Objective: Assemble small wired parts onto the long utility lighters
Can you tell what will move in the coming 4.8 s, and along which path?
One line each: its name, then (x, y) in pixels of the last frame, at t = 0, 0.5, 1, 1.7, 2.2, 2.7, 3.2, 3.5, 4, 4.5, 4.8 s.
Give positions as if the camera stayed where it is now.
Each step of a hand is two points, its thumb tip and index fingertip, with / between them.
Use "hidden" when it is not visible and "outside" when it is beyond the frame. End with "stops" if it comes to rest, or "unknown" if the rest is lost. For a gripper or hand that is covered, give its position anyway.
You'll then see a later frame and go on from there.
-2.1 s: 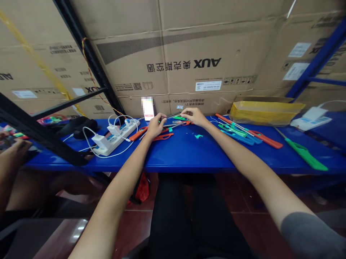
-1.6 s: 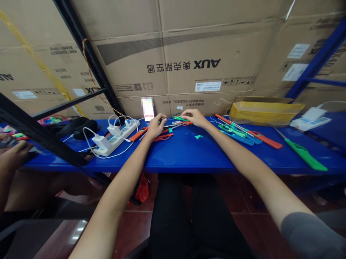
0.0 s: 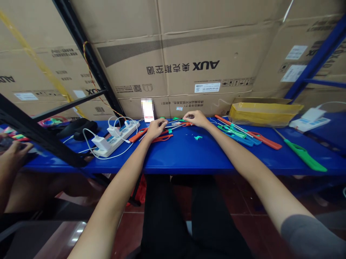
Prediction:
right hand: (182, 120)/(183, 121) (181, 121)/(183, 122) (182, 122)/(183, 123) (182, 123)/(181, 124) (182, 123)/(181, 123) (181, 123)/(181, 123) (182, 124)/(181, 124) (179, 126)/(176, 122) (180, 123)/(178, 125) stops

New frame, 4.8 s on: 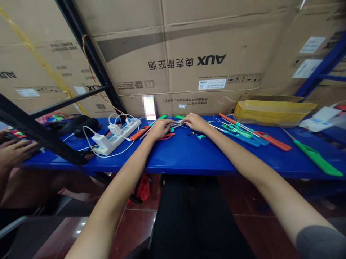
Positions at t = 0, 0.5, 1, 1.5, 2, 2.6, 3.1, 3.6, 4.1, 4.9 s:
left hand: (170, 124)/(176, 123) (169, 121)/(170, 122) (168, 122)/(169, 122) (170, 122)/(169, 122) (169, 121)/(169, 121) (169, 120)/(168, 121) (167, 120)/(167, 121) (168, 120)/(168, 121) (168, 120)/(168, 122) (166, 124)/(172, 122)
right hand: (182, 123)/(179, 123) (188, 117)/(184, 119) (179, 122)/(177, 120) (177, 116)/(177, 124) (180, 120)/(178, 120) (180, 119)/(180, 121) (182, 119)/(181, 121) stops

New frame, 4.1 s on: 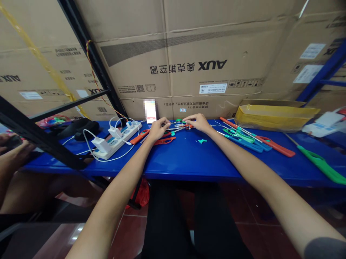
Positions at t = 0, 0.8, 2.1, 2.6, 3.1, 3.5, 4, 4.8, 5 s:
left hand: (169, 124)/(169, 125) (167, 127)/(173, 125) (171, 125)/(174, 126) (171, 126)/(172, 128) (173, 128)/(175, 128) (169, 127)/(170, 126) (166, 126)/(168, 126) stops
right hand: (185, 121)/(181, 120) (184, 121)/(182, 123) (185, 122)/(180, 123) (183, 124)/(181, 126) (180, 127)/(178, 127) (184, 123)/(181, 125) stops

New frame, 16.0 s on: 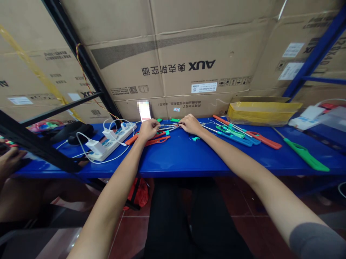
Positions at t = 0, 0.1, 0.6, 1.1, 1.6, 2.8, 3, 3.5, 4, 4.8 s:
left hand: (160, 125)/(160, 127) (160, 125)/(161, 127) (161, 127)/(162, 128) (160, 125)/(161, 126) (160, 125)/(161, 127) (161, 128)/(161, 128) (160, 128)/(161, 128) (161, 127)/(161, 128) (159, 125)/(160, 127) (166, 130)/(165, 130)

